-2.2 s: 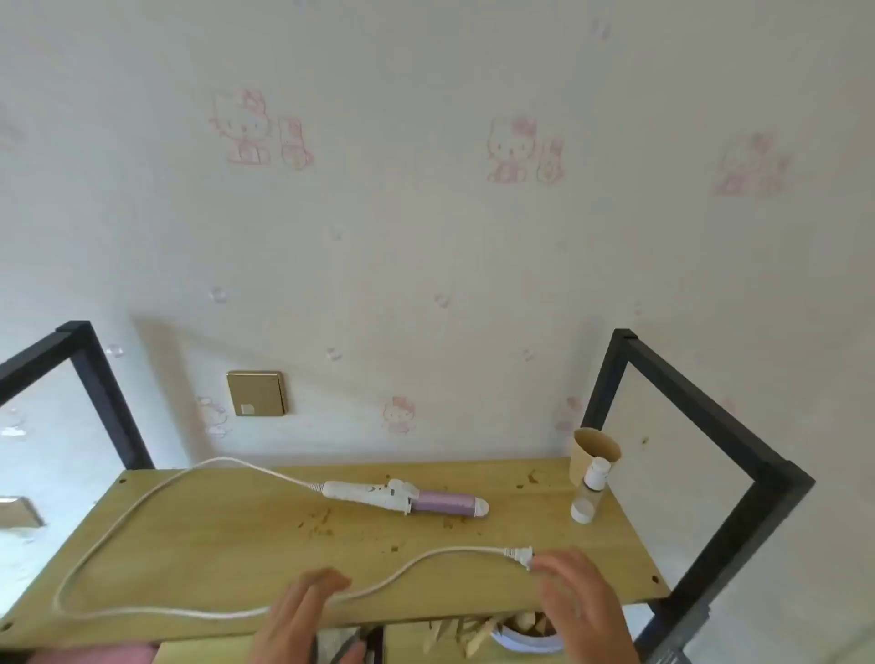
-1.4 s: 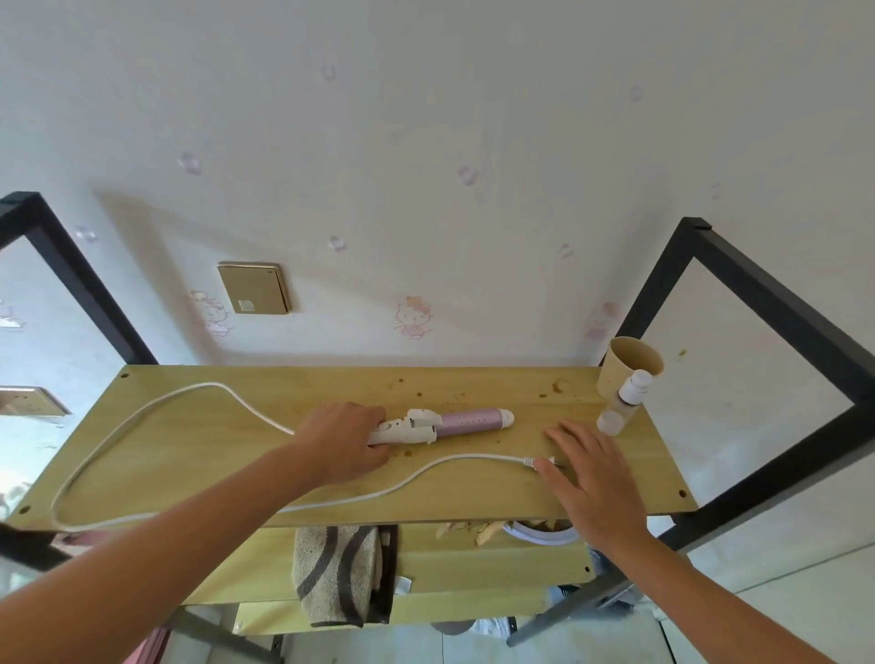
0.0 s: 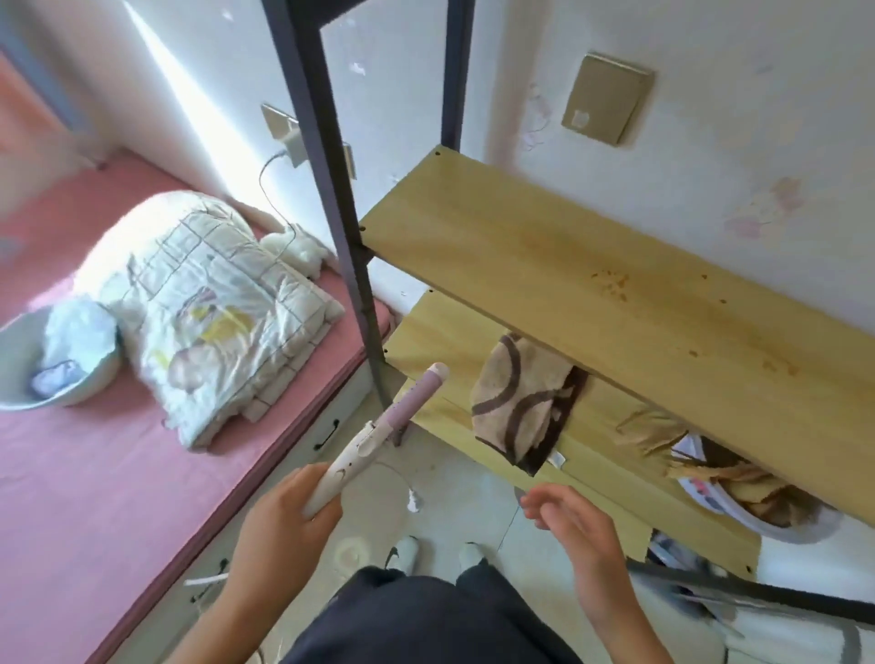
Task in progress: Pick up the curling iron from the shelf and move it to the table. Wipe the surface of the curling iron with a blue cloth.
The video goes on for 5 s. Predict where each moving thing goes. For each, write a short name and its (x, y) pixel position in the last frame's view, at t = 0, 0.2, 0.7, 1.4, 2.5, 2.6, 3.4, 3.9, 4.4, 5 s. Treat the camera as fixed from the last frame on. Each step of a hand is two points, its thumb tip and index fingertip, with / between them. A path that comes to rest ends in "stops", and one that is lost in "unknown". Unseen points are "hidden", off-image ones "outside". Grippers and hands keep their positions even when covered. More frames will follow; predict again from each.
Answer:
white and pink curling iron: (372, 437) (326, 468) outside hidden hidden hidden hidden hidden hidden hidden
left hand: (336, 505)/(346, 487) (306, 545)/(315, 524) outside outside unknown
right hand: (542, 511)/(525, 499) (516, 497)/(499, 484) (364, 590)/(335, 576) outside unknown

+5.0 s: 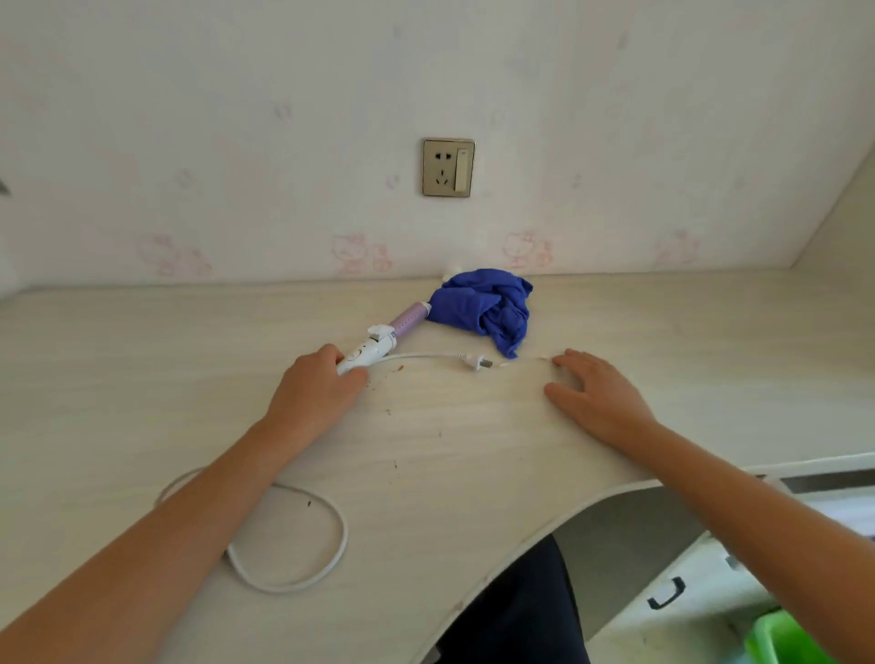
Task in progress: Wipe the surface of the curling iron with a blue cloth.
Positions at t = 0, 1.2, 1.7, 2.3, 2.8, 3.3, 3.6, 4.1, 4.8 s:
white and pink curling iron: (375, 345) (365, 253) (350, 261) (349, 256) (355, 264) (354, 255) (359, 268) (360, 260) (353, 262)
blue cloth: (484, 305) (527, 221) (435, 352) (439, 385) (471, 396) (488, 379) (444, 358) (448, 379) (440, 382)
left hand: (356, 371)/(342, 379) (356, 294)/(346, 320) (336, 297)/(356, 311) (335, 292)/(358, 306) (340, 297)/(362, 311) (336, 292)/(360, 307) (335, 296)/(374, 310) (343, 297)/(365, 320) (333, 295)/(354, 319)
right hand: (550, 387)/(555, 361) (565, 141)/(574, 155) (436, 260)/(431, 262) (405, 355)/(397, 338) (483, 370)/(428, 366) (429, 324)/(430, 325) (402, 251)/(395, 231) (367, 311)/(349, 288) (358, 321)/(336, 304)

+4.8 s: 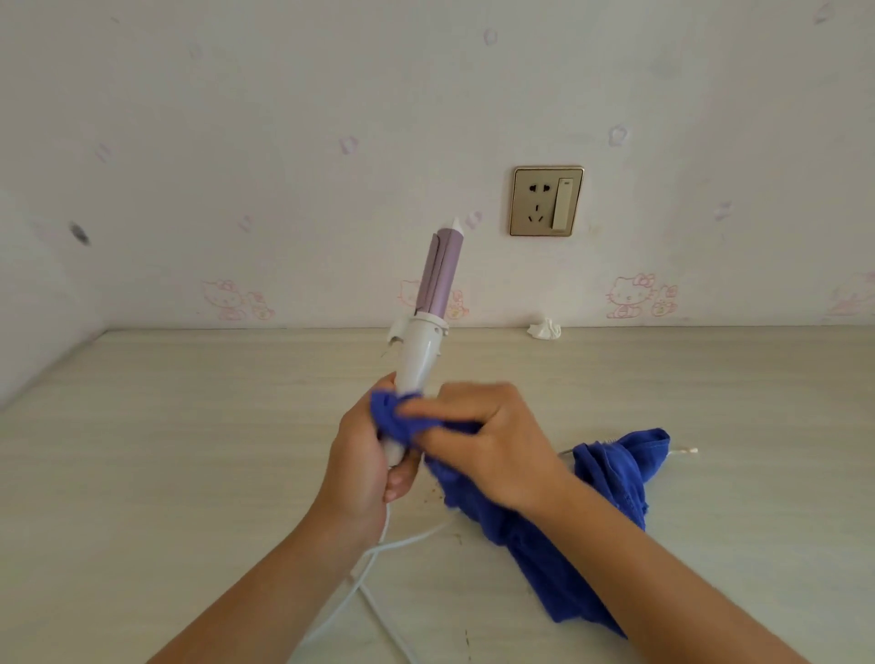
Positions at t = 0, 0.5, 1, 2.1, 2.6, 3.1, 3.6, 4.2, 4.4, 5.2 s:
white and pink curling iron: (420, 345) (403, 334) (415, 334) (457, 373) (438, 363) (420, 362) (443, 370) (432, 377) (435, 392) (409, 381)
blue cloth: (533, 527) (533, 540) (532, 524) (535, 511) (531, 528) (536, 539) (530, 536) (528, 525) (532, 535) (564, 508)
left hand: (393, 387)/(418, 424) (383, 373)/(423, 387) (397, 380)/(430, 396) (429, 401)/(459, 442) (416, 391)/(443, 440) (394, 389)/(431, 423) (422, 404)/(438, 453) (418, 395)/(445, 439) (418, 397)/(441, 433) (390, 385)/(445, 407)
right hand: (423, 428)/(395, 409) (416, 451)/(378, 432) (441, 390)/(415, 362) (497, 352)/(477, 327) (447, 403)/(428, 382) (421, 437)/(395, 418) (441, 413)/(422, 394) (438, 418)/(419, 397) (432, 449)/(409, 433) (409, 464)/(385, 454)

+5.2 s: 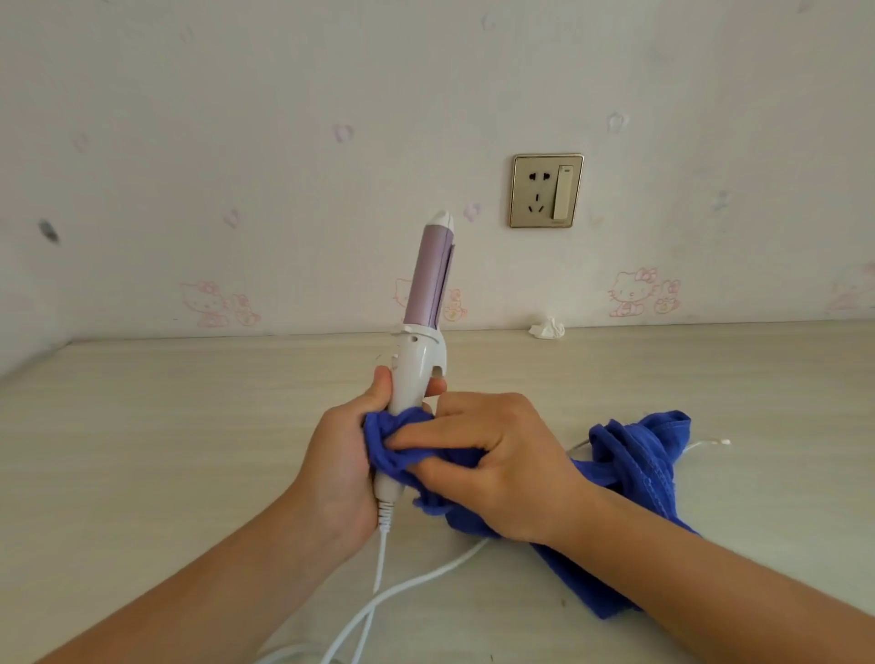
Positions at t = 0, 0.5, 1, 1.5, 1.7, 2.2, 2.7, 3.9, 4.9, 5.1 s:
white and pink curling iron: (414, 359) (390, 326) (394, 360) (395, 331) (404, 355) (391, 326) (373, 325) (378, 337) (384, 341) (375, 347)
blue cloth: (602, 493) (548, 497) (542, 483) (549, 494) (551, 473) (552, 491) (545, 490) (553, 512) (548, 488) (559, 512)
left hand: (394, 363)/(455, 389) (375, 363)/(403, 385) (389, 341)/(426, 354) (395, 356)/(412, 366) (379, 352)/(428, 378) (377, 345)/(417, 361) (351, 309)/(413, 339) (380, 346)/(409, 357) (384, 352)/(424, 346) (367, 327)/(423, 340)
right hand: (416, 452)/(389, 441) (417, 364)/(389, 344) (427, 336)/(398, 321) (408, 376)/(377, 363) (443, 317)/(415, 293) (418, 363)/(391, 349) (410, 372)/(380, 361) (398, 395)/(368, 392) (420, 364)/(390, 352) (386, 433)/(356, 427)

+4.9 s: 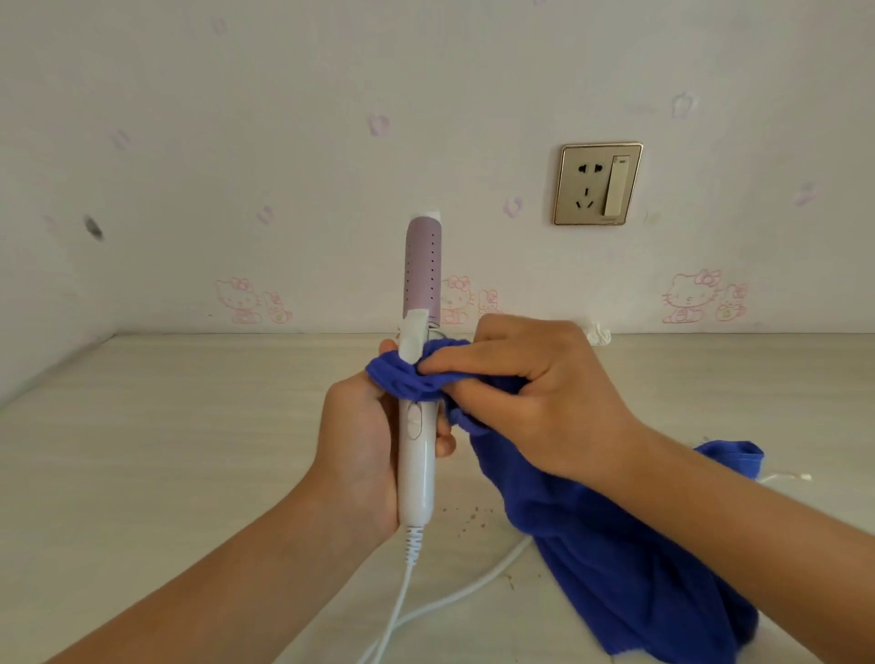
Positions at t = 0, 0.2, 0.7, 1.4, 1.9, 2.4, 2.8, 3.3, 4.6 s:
white and pink curling iron: (417, 353) (406, 359) (418, 357) (422, 356) (429, 349) (456, 383) (457, 390) (457, 379) (456, 382)
blue cloth: (602, 534) (615, 564) (606, 543) (618, 557) (607, 532) (613, 494) (609, 482) stops
left hand: (416, 364)/(460, 362) (399, 336)/(460, 353) (446, 396)/(468, 390) (409, 360)/(438, 400) (383, 309)/(462, 368) (429, 352)/(467, 406) (434, 367)/(461, 414) (436, 340)/(465, 390) (474, 384)/(492, 365)
right hand: (455, 381)/(423, 367) (416, 456)/(384, 449) (454, 384)/(418, 372) (442, 419)/(407, 419) (457, 388)/(423, 373) (503, 313)/(481, 285) (517, 304)/(488, 274) (523, 303)/(489, 281) (529, 293)/(499, 265)

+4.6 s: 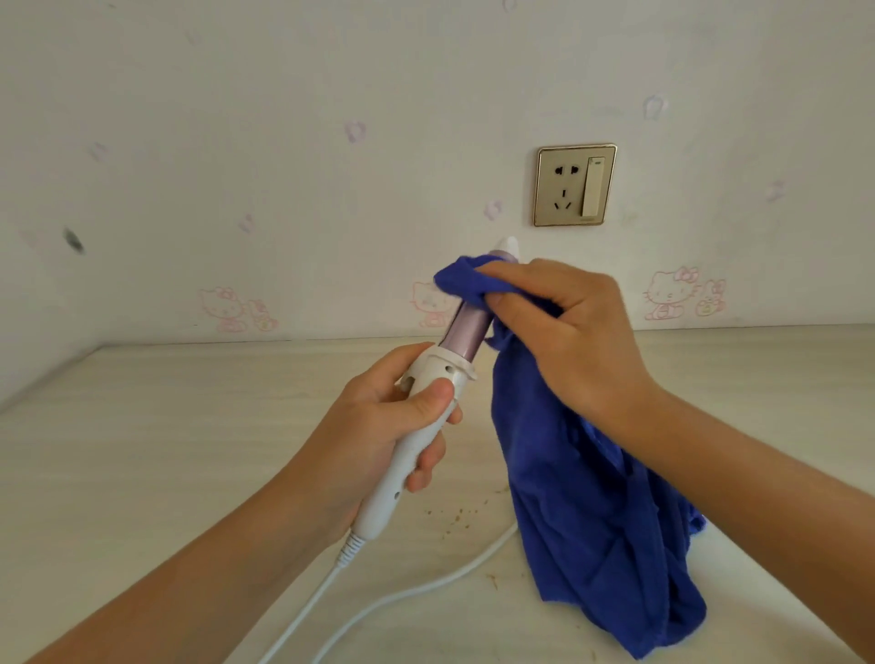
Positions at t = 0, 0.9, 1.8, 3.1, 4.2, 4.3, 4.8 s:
white and pink curling iron: (433, 386) (425, 388) (428, 384) (408, 395) (420, 392) (409, 388) (408, 388)
blue cloth: (585, 479) (583, 478) (586, 477) (580, 475) (586, 461) (579, 477) (587, 456)
left hand: (450, 388)/(469, 368) (444, 377)/(452, 385) (416, 337)/(450, 397) (404, 347)/(423, 382) (464, 404)/(440, 401) (455, 407)/(424, 395) (453, 398)/(439, 398)
right hand: (504, 296)/(473, 269) (496, 300)/(464, 276) (506, 291)/(469, 266) (492, 297)/(458, 271) (520, 277)/(492, 246) (490, 314)/(459, 288) (529, 265)/(500, 236)

